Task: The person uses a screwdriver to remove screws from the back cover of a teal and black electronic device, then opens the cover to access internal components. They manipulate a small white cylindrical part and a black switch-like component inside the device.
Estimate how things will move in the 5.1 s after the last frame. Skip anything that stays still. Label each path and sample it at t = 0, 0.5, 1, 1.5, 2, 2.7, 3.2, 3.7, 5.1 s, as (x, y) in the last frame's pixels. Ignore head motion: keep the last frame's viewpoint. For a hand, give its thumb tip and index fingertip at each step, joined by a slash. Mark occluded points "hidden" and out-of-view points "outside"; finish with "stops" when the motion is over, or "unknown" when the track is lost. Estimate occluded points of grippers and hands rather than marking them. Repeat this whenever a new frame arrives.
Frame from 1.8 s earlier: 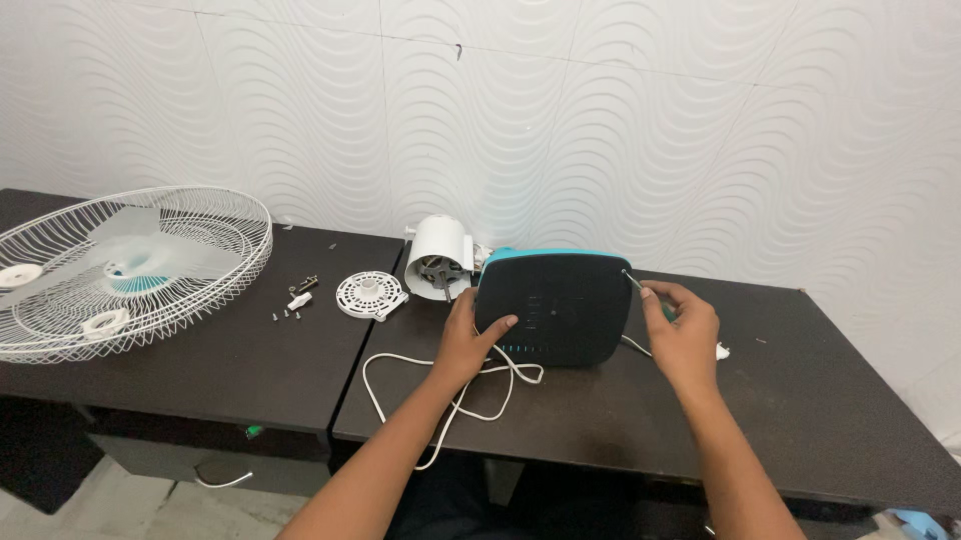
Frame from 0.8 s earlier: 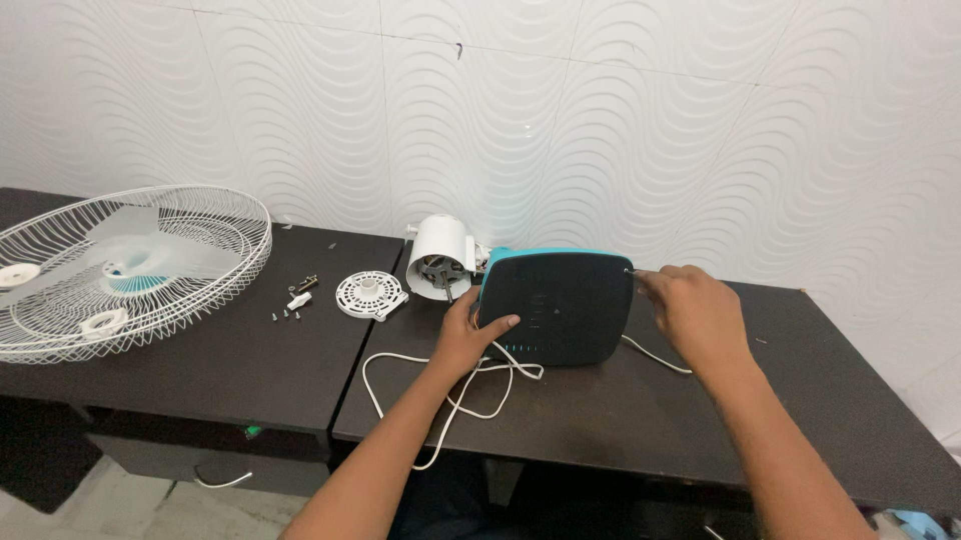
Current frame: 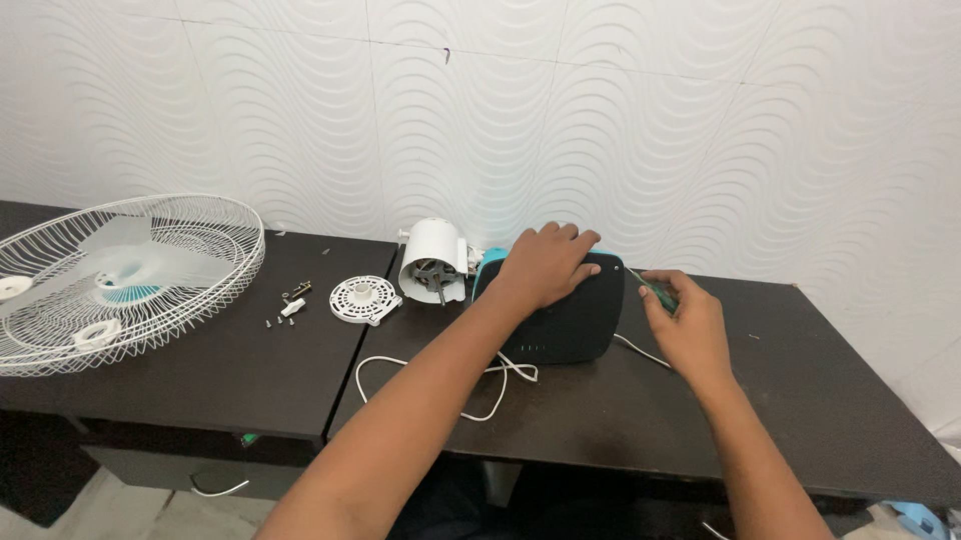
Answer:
green-handled screwdriver: (655, 289) (647, 289) (642, 287) (640, 287) (642, 287) (631, 275) stops
right hand: (643, 290)/(647, 275) (637, 288)/(638, 275) (643, 282)/(639, 282) (648, 284)/(631, 287) (636, 288)/(636, 283) (630, 303)/(623, 271) (630, 280)/(634, 279) (629, 289)/(621, 277) (628, 283)/(632, 275)

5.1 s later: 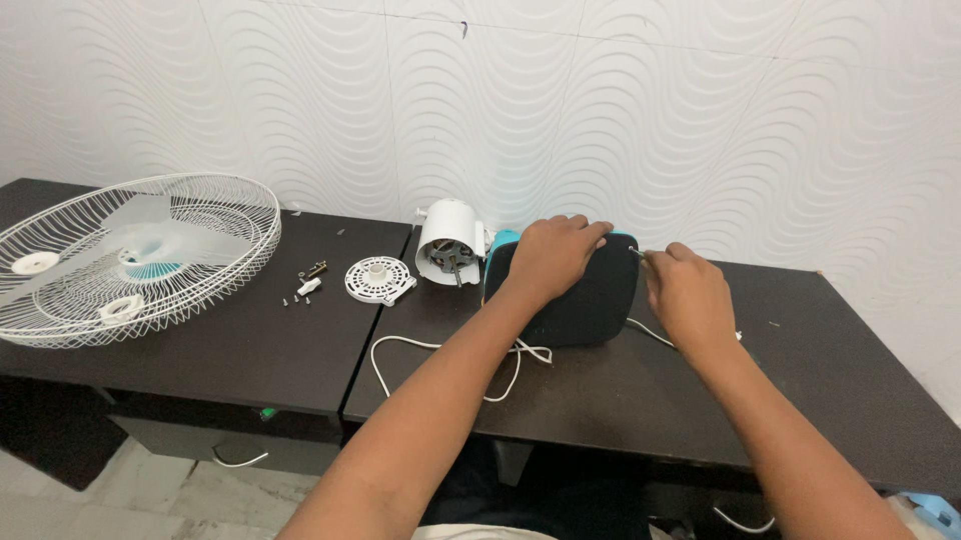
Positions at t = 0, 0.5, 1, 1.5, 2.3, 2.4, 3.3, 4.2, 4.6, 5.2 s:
green-handled screwdriver: (646, 256) (646, 259) (653, 269) (654, 265) (655, 269) (655, 269) (667, 274) (664, 272) (658, 265) (653, 268)

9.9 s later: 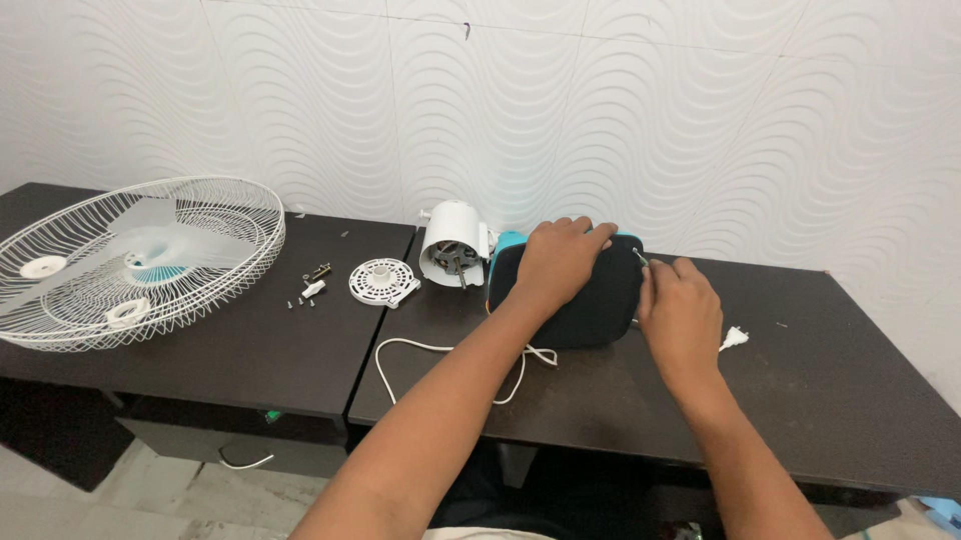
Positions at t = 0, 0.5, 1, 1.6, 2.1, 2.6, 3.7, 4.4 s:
green-handled screwdriver: (650, 268) (657, 262) (668, 247) (661, 243) (657, 242) (660, 242) (532, 306) (468, 329)
small silver screw: (635, 251) (633, 250) (631, 253) (632, 252) (629, 253) (633, 252) (504, 304) hidden
left hand: (608, 245)/(610, 228) (607, 245)/(610, 228) (605, 245)/(610, 229) (607, 246)/(609, 228) (606, 245)/(609, 229) (608, 245)/(610, 228) (496, 310)/(500, 298) (309, 303)/(303, 294)
right hand: (647, 270)/(653, 262) (655, 261)/(662, 253) (631, 254)/(646, 249) (632, 254)/(640, 254) (629, 259)/(637, 251) (634, 257)/(640, 253) (510, 307)/(505, 305) (442, 332)/(443, 333)

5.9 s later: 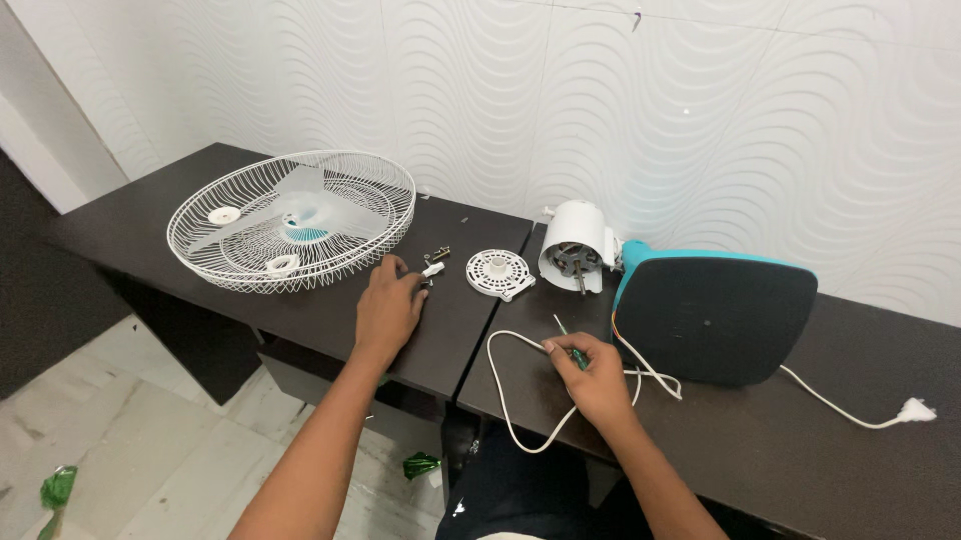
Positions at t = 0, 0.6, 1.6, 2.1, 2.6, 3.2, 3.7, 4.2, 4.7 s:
small silver screw: hidden hidden hidden hidden hidden hidden (421, 318) (420, 302) (420, 287)
left hand: (424, 294)/(419, 282) (416, 290)/(411, 286) (411, 284)/(411, 276) (416, 286)/(412, 281) (411, 293)/(415, 278) (412, 292)/(420, 279) (410, 286)/(413, 266) (412, 315)/(413, 299) (421, 291)/(420, 284)

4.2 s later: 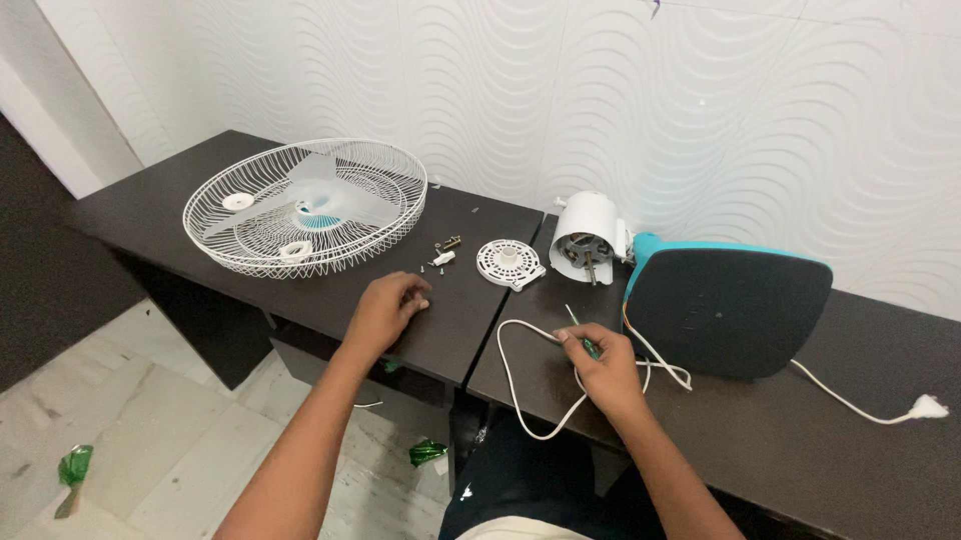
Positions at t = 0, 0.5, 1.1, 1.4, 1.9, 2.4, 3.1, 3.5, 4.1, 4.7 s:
green-handled screwdriver: (584, 339) (584, 338) (586, 338) (585, 337) (585, 338) (839, 336) (839, 363) (843, 365) (819, 358) (850, 348)
teal and black fan base with motor and cord: (721, 312) (721, 312) (721, 312) (721, 312) (721, 312) (723, 317) (722, 314) (723, 313) (739, 306) (753, 310)
small silver screw: (431, 291) (430, 276) stops
left hand: (423, 304)/(424, 288) (432, 280)/(431, 274) (413, 274)/(412, 253) (413, 275)/(413, 253) (452, 262)/(446, 251) (657, 291)/(646, 243) (677, 359)/(653, 248) (672, 368)/(655, 248) (673, 371)/(678, 257) (682, 370)/(698, 278)
right hand: (562, 336)/(558, 337) (561, 334)/(556, 334) (562, 335)/(559, 334) (563, 334)/(558, 334) (560, 334)/(556, 333) (786, 325)/(817, 302) (790, 343)/(817, 340) (791, 343)/(815, 345) (776, 350)/(819, 336) (825, 362)/(880, 325)

